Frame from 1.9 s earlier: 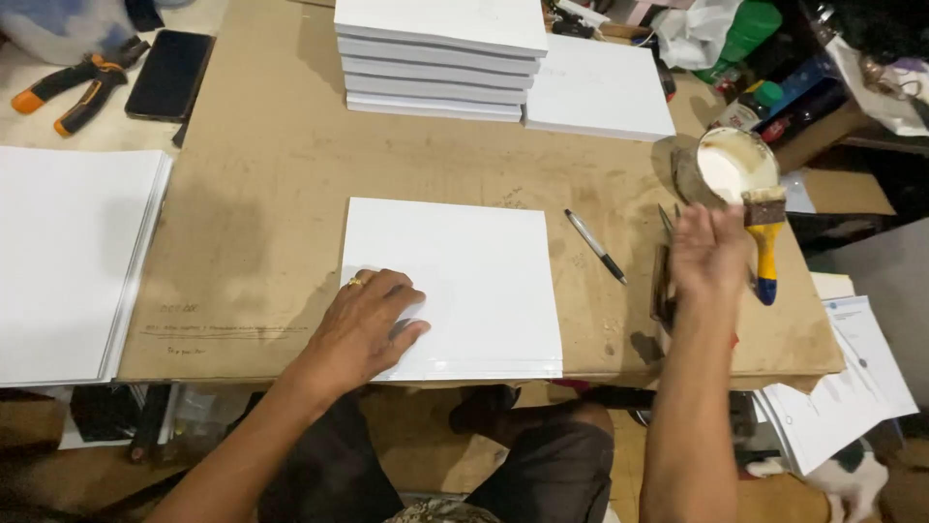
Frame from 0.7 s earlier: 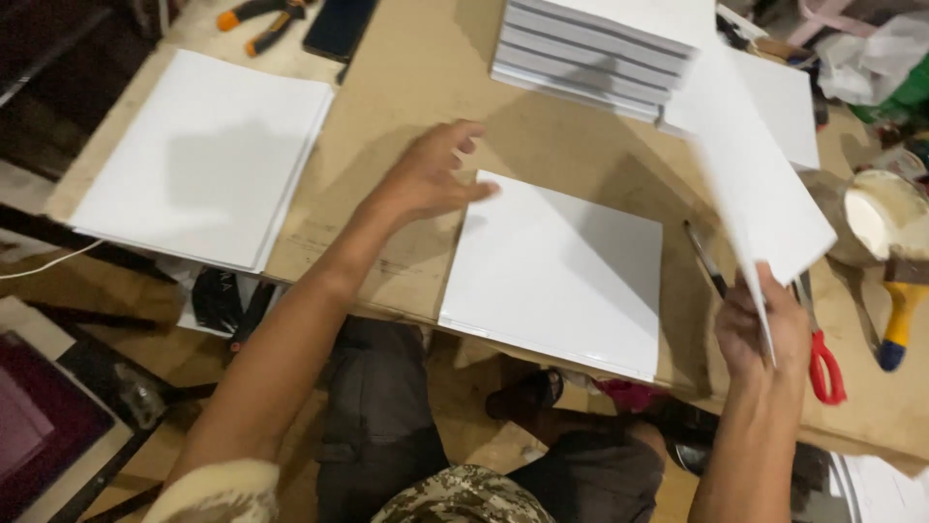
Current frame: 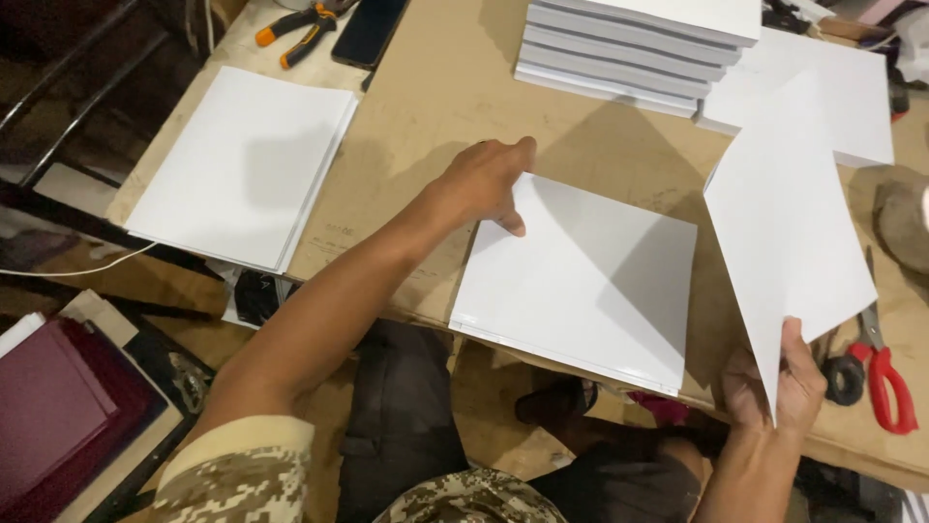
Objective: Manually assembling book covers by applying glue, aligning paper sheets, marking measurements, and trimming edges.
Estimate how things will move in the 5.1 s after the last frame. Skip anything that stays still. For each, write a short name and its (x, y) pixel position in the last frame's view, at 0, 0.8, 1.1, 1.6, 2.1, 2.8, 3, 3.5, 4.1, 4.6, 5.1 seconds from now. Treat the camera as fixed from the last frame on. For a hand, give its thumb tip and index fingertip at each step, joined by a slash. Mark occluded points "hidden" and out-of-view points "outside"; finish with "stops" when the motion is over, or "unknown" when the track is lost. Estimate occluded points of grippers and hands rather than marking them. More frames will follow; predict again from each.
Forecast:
folded white paper sheet: (784, 232) (797, 238) (767, 243) (740, 241) (796, 243) (612, 272) (597, 271) (597, 274) (596, 276) (594, 277) (582, 284)
glossy white folded sheet: (578, 279) (481, 139) (265, 181) (279, 203) stops
left hand: (515, 238)/(517, 175) (397, 62)/(397, 32) (180, 111)/(183, 104) (695, 408)/(727, 192) (568, 266)/(610, 213) (473, 354)/(457, 294) (476, 355)/(456, 294) (475, 347)/(464, 315) (472, 345)/(457, 325) stops
right hand: (789, 322)/(781, 295) (793, 328)/(792, 310) (787, 324)/(785, 298) (838, 347)/(891, 323) (841, 379)/(913, 453) (700, 320)/(698, 319) (688, 314)/(687, 320) (682, 314)/(680, 312) (678, 312)/(677, 328) (676, 312)/(672, 313) (676, 318)/(691, 303)

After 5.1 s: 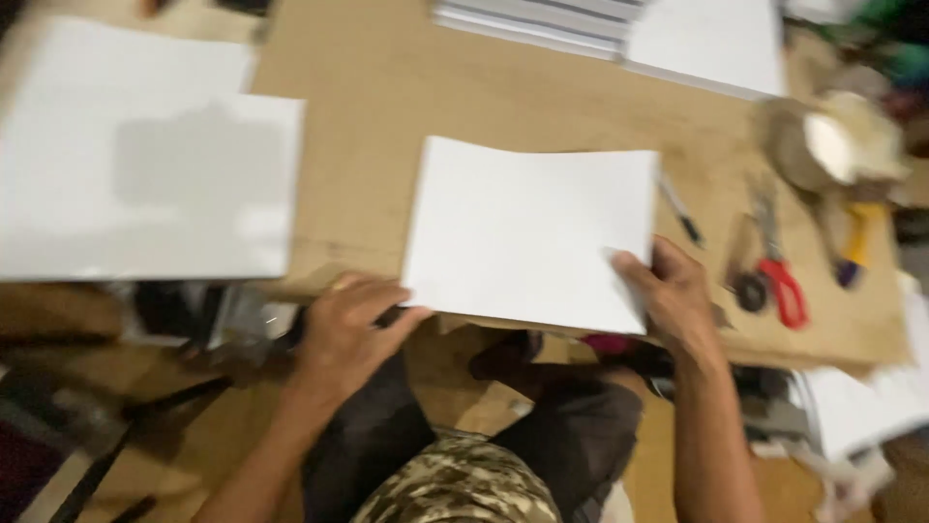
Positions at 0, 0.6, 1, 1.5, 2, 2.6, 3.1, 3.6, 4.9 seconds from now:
folded white paper sheet: (530, 235) (523, 236) (520, 236) (523, 236) (521, 223) (519, 220) (518, 216) (521, 219) (518, 225)
flat brown creasing tool: (737, 250) (737, 250) (737, 250) (737, 250) (737, 250) (737, 250) (737, 250) (737, 250) (443, 291)
left hand: (426, 314)/(411, 299) (426, 316)/(409, 296) (426, 316)/(409, 298) (424, 320)/(409, 288) (419, 300)/(408, 281) (543, 315)/(553, 315) (413, 282)/(422, 285) (421, 297)/(427, 287) (422, 290)/(430, 197)
right hand: (619, 257)/(630, 241) (612, 263)/(622, 249) (611, 265)/(628, 243) (624, 339)/(626, 325) (616, 326)/(613, 321) (599, 322)/(595, 311) (600, 325)/(594, 316) (548, 332)/(523, 305) (455, 328)/(447, 275)

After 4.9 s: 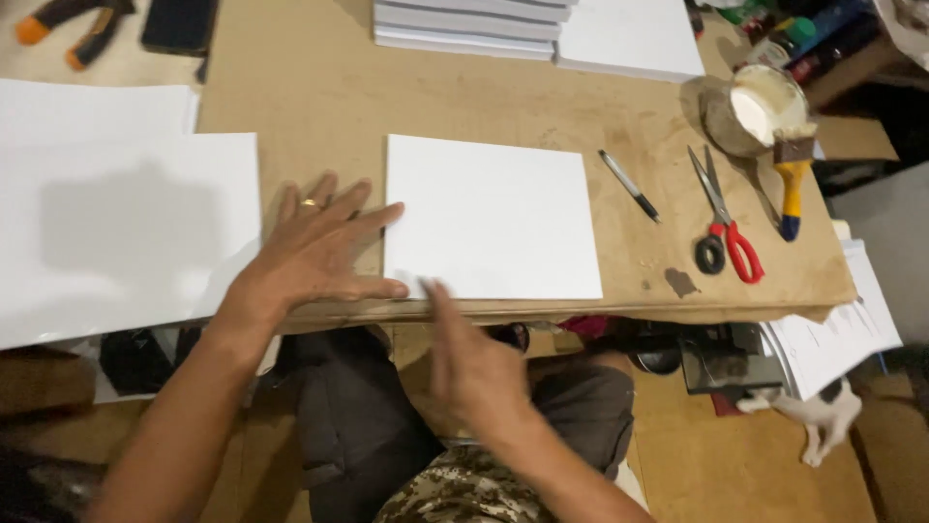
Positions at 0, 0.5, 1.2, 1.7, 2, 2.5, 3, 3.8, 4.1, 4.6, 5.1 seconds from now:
folded white paper sheet: (489, 221) (484, 222) (485, 222) (496, 225) (488, 232) (481, 249) (480, 247) (491, 235) hidden hidden hidden
white book block: hidden hidden hidden hidden (488, 236) (479, 251) (482, 249) (476, 239) (600, 153) (480, 243) (487, 246)
black and white pen: (629, 185) (629, 185) (629, 185) (629, 185) (689, 169) (655, 210) (513, 226) (618, 177) (621, 196) stops
flat brown creasing tool: (428, 293) (592, 298) (634, 295) (656, 256) (669, 234) (688, 201) stops
red and black scissors: (723, 222) (723, 222) (723, 222) (723, 222) (723, 222) (723, 222) (723, 222) (723, 222) (724, 215) (745, 291) (626, 405)
left hand: (408, 296)/(401, 206) (398, 309)/(399, 216) (394, 312)/(398, 211) (491, 201)/(487, 151) (555, 157)/(538, 159) (569, 338)/(562, 306) (489, 358)/(513, 340) (522, 313)/(530, 307) (592, 112)/(547, 114) (342, 256)/(291, 236) (508, 338)/(508, 331)
right hand: (445, 328)/(429, 277) (584, 321)/(596, 283) (620, 312)/(629, 288) (657, 204)/(667, 179) (673, 205)/(674, 201) (608, 207)/(602, 206) (480, 240)/(472, 242) (616, 197)/(620, 212) (726, 231)/(724, 235) (729, 326)/(744, 321) (593, 434)/(597, 428)

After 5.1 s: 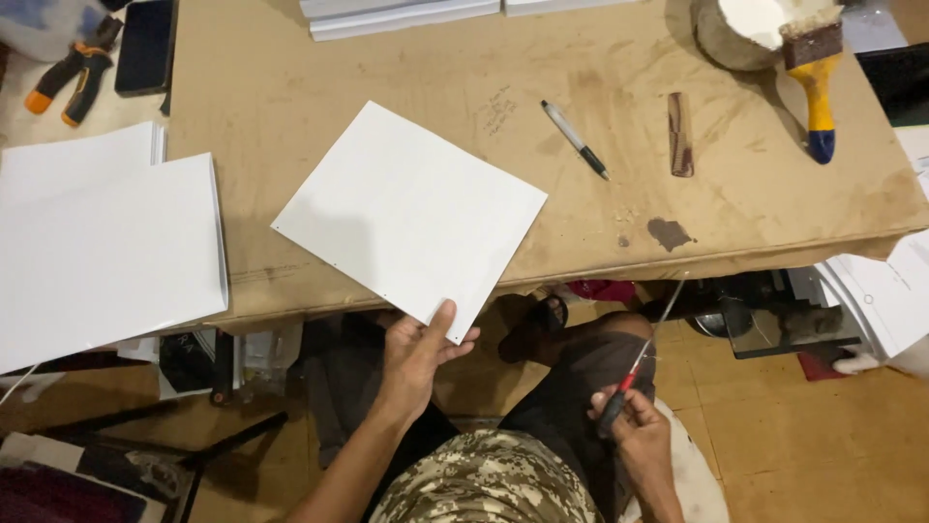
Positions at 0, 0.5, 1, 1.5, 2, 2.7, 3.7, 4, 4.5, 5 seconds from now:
white book block: (411, 218) (427, 250) (467, 254) (473, 252) (474, 253) (474, 255) (475, 278) (473, 277) (474, 281) (472, 317)
red and black scissors: (633, 370) (605, 397) (579, 418) (571, 404) (566, 399) (558, 410) (562, 407) (560, 410) (569, 418) (560, 435)
left hand: (451, 309)/(464, 302) (340, 345)/(356, 362) (519, 340)/(516, 325) (533, 350)/(526, 342) (533, 350)/(528, 342) (535, 350)/(517, 324) (502, 367)/(468, 338) (502, 370)/(462, 332) (503, 368)/(482, 349) (505, 400)/(454, 369)
right hand: (594, 403)/(600, 396) (569, 427)/(579, 429) (563, 459)/(553, 463) (567, 456)/(553, 480) (551, 449)/(550, 471) (536, 457)/(559, 479) (546, 452)/(545, 472) (539, 462)/(549, 479) (563, 466)/(559, 489) (531, 448)/(515, 427)

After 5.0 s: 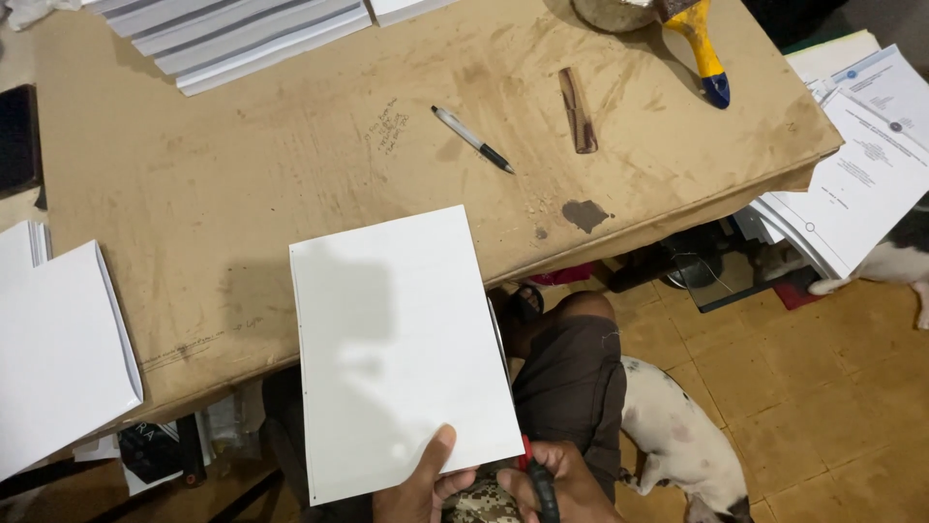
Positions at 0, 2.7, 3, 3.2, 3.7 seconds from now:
white book block: (402, 352) hidden (362, 362) (345, 284) (349, 279)
red and black scissors: (524, 447) (513, 413) (548, 390) (564, 394) (573, 396)
right hand: (499, 467)/(483, 447) (492, 446)/(503, 475) (527, 420)/(534, 468) (541, 421)/(549, 476) (548, 426)/(555, 465)

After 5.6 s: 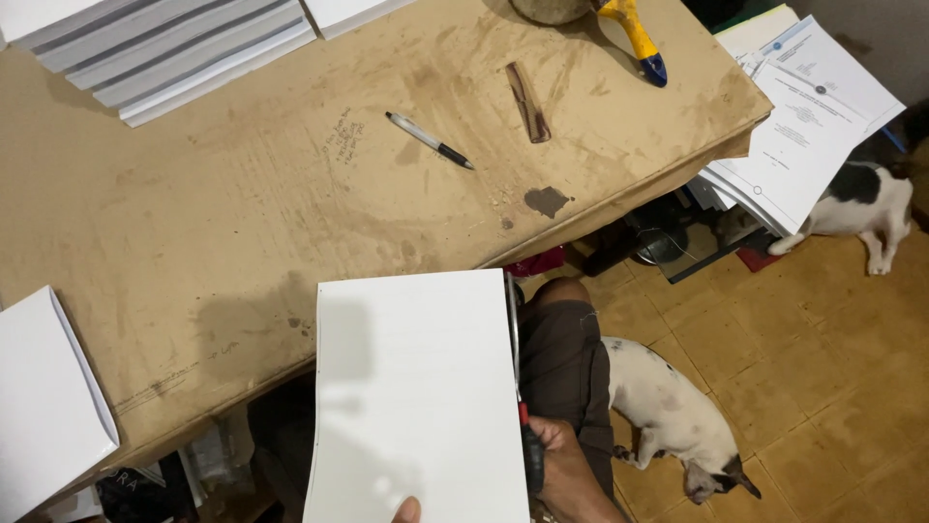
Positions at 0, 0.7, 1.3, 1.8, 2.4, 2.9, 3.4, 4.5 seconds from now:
white book block: hidden hidden (319, 288) (352, 287) (356, 287) stops
red and black scissors: (520, 395) (554, 374) (556, 377) (517, 398) (505, 394) (503, 395) (507, 401) (515, 414)
right hand: (494, 438)/(487, 431) (525, 401)/(538, 432) (528, 409)/(550, 431) (516, 448)/(517, 472) (503, 440)/(508, 471) (495, 447)/(501, 460) (496, 443)/(503, 463) (512, 453)/(515, 471)

